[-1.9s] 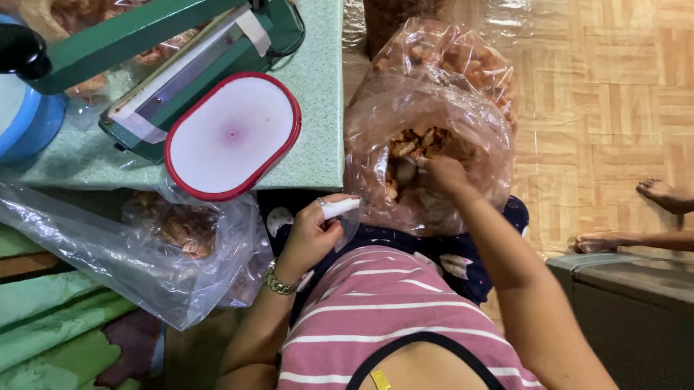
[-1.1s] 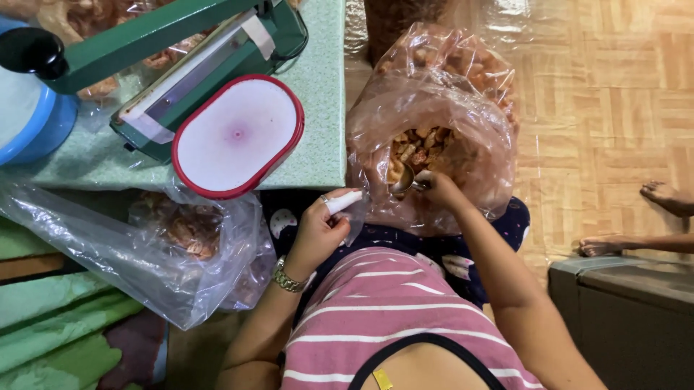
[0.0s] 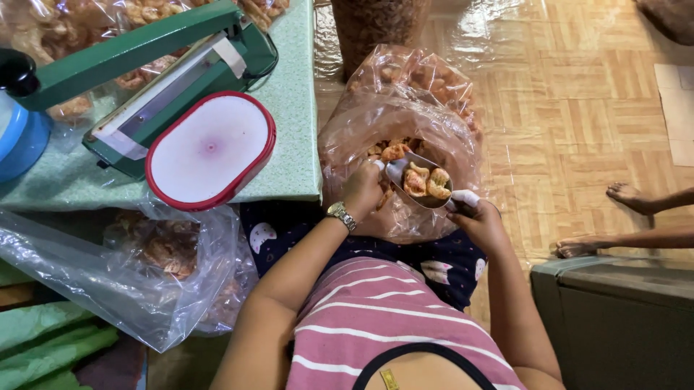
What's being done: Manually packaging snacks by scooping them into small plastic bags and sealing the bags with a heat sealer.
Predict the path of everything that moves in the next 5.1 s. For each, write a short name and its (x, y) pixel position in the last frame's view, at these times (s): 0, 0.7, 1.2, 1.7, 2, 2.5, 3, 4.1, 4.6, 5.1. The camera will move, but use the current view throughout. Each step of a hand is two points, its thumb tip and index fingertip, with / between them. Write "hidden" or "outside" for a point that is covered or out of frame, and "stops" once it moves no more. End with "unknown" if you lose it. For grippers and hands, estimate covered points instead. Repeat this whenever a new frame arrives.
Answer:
metal scoop: (423, 182) (424, 185) (414, 182) (414, 181) (433, 165) (391, 203) stops
small clear plastic snack bag: (382, 179) (387, 176) (396, 182) (394, 180) (383, 171) (381, 169) (388, 176) (384, 219) (358, 236) (370, 234)
left hand: (381, 182)/(380, 180) (384, 173)/(387, 165) (387, 185)/(391, 181) (385, 187)/(389, 179) (372, 180)/(373, 175) (369, 185)/(361, 192) (385, 187)/(377, 193) (386, 240)/(392, 208) (363, 261)/(362, 219) (371, 260)/(373, 220)
right hand: (442, 219)/(445, 198) (446, 221)/(448, 200) (441, 196)/(445, 195) (446, 186)/(446, 188) (474, 183)/(471, 183) (401, 218)/(405, 213) (403, 192)/(404, 166) (407, 187)/(408, 150) (408, 185)/(410, 185) (429, 185)/(432, 194)

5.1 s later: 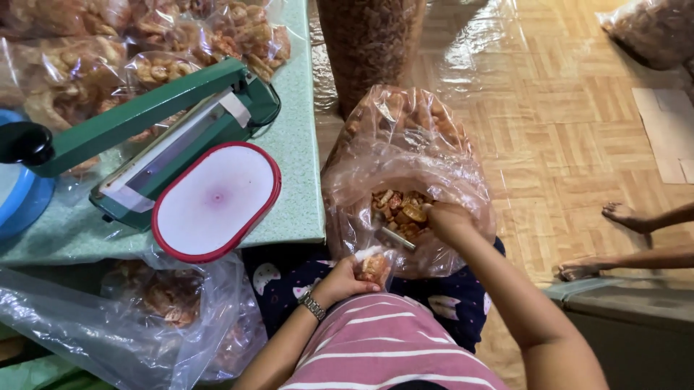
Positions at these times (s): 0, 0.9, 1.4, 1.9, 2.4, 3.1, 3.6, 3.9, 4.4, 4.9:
small clear plastic snack bag: (373, 268) (377, 237) (378, 234) (366, 236) (369, 233) (384, 235) (390, 226) (398, 235) (400, 217) (206, 179)
left hand: (376, 295)/(375, 253) (388, 264)/(375, 230) (389, 258)/(376, 221) (380, 264)/(359, 220) (382, 261)/(365, 230) (382, 255)/(376, 212) (390, 260)/(391, 231) (394, 267)/(394, 230) (414, 263)/(393, 207) (246, 223)/(169, 161)
right hand: (428, 216)/(431, 225) (423, 223)/(424, 208) (420, 216)/(431, 195) (399, 210)/(404, 211) (411, 223)/(410, 210) (399, 235)/(399, 225) (416, 223)/(419, 192) (436, 222)/(422, 209) (422, 254)/(418, 220) (252, 214)/(235, 160)

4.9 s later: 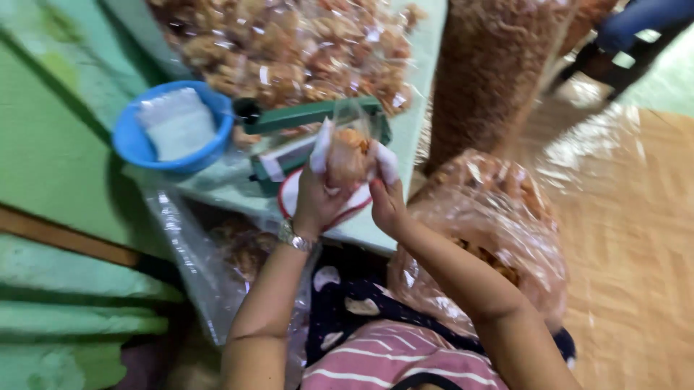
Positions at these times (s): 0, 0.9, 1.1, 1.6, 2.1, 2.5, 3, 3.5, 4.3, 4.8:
small clear plastic snack bag: (349, 152) (327, 169) (328, 169) (321, 168) (290, 174) (263, 168) (301, 169) (314, 168) (303, 174) (301, 176)
green heat sealer lever with black knob: (304, 116) (304, 116) (304, 116) (304, 116) (304, 116) (304, 116) (304, 116) (300, 130) (294, 129) (289, 128)
left hand: (364, 190)/(330, 134) (330, 151)/(317, 124) (323, 149)/(316, 119) (322, 148)/(311, 119) (241, 151)/(238, 153) (206, 172)/(181, 154) (257, 155)/(247, 133) (256, 137)/(267, 119) (257, 93)/(254, 124) (248, 89)/(247, 124)
right hand: (371, 184)/(369, 146) (335, 153)/(337, 137) (332, 151)/(334, 131) (328, 151)/(328, 136) (288, 135)/(288, 125) (225, 123)/(225, 117) (278, 110)/(287, 108) (301, 115)/(303, 113) (273, 122)/(294, 120) (271, 122)/(292, 120)

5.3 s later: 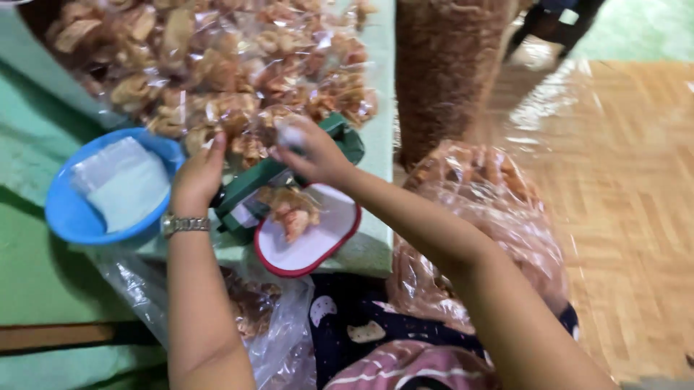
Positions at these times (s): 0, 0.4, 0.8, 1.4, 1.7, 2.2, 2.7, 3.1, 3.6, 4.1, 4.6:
small clear plastic snack bag: (291, 210) (291, 210) (291, 210) (288, 220) (175, 310) hidden hidden hidden hidden hidden hidden
green heat sealer lever with black knob: (276, 166) (275, 155) (258, 163) stops
large clear plastic bag of snack packets: (255, 320) (255, 320) (255, 320) (255, 320) (255, 320) (255, 320) (222, 326) (207, 333) (191, 336) (212, 324) (206, 335)
left hand: (218, 136)/(221, 159) (218, 125)/(204, 153) (199, 151)/(177, 149) (301, 226)/(265, 198) (203, 310)/(157, 295) (258, 295)/(254, 293) (235, 310)/(232, 305) (213, 330)/(206, 313) (223, 352)/(228, 345) (232, 312)/(222, 317) (266, 244)/(269, 241)
right hand: (281, 156)/(280, 148) (457, 284)/(457, 276) (483, 302)/(477, 303) (453, 305)/(452, 308) (431, 310)/(430, 309) (376, 338)/(374, 334) (397, 330)/(398, 324) (400, 326)/(403, 320) (405, 315)/(408, 310) (417, 311)/(419, 306) (431, 323)/(433, 324)

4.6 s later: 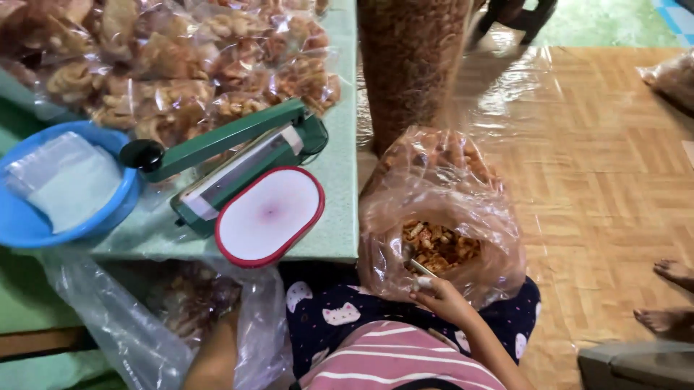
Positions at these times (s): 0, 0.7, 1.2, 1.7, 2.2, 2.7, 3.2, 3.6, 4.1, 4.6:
metal scoop: (418, 265) (418, 265) (418, 265) (418, 265) (418, 265) (418, 265) (417, 263) (417, 262) (417, 261) (455, 239)
small clear plastic snack bag: hidden hidden hidden (80, 186) (79, 170) (43, 167) (288, 283) (446, 264) (390, 281) (380, 297)
large clear plastic bag of snack packets: (184, 314) (205, 327) stops
left hand: (250, 228)/(253, 226) (190, 273)/(185, 270) (110, 225)/(106, 213) (81, 195)/(73, 192) (85, 174)/(47, 153) (16, 163)/(17, 161) (271, 280)/(284, 262) (449, 273)/(449, 266) (402, 288)/(393, 285) (380, 302)/(374, 305)
right hand: (412, 297)/(414, 299) (419, 293)/(415, 289) (421, 300)/(419, 299) (418, 299)/(415, 297) (417, 300)/(416, 298) (417, 299)/(416, 298) (413, 285)/(414, 266) (451, 276)/(463, 250) (431, 270)/(431, 262) (480, 248)/(479, 252)

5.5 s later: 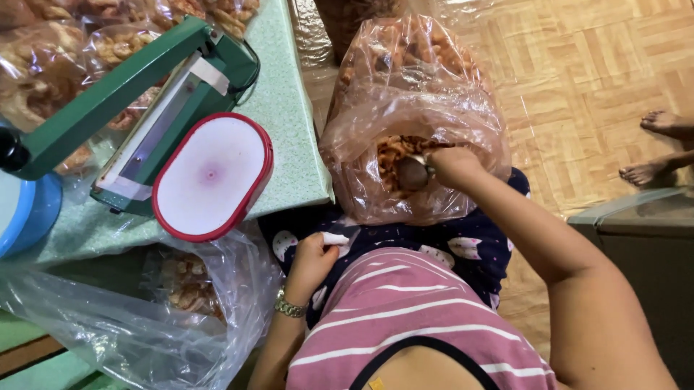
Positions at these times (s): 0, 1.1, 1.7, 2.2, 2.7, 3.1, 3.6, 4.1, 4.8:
metal scoop: (412, 172) (409, 154) (401, 158) (399, 166) (409, 179) (398, 188) (404, 160) (417, 171) (439, 186)
small clear plastic snack bag: (342, 243) (347, 236) (352, 242) (353, 248) (359, 247) (364, 233) (368, 229) (372, 201) (399, 179)
left hand: (340, 252)/(340, 249) (355, 240)/(349, 239) (358, 248)/(350, 246) (354, 254)/(347, 248) (362, 255)/(357, 243) (358, 230)/(366, 220) (369, 238)/(370, 223) (366, 208)/(373, 188) (392, 182)/(391, 183)
right hand: (437, 174)/(436, 170) (426, 172)/(431, 166) (421, 171)/(425, 169) (420, 177)/(423, 174) (422, 195)/(420, 181) (411, 198)/(410, 192) (415, 177)/(416, 167) (426, 199)/(431, 187) (460, 219)/(466, 203)

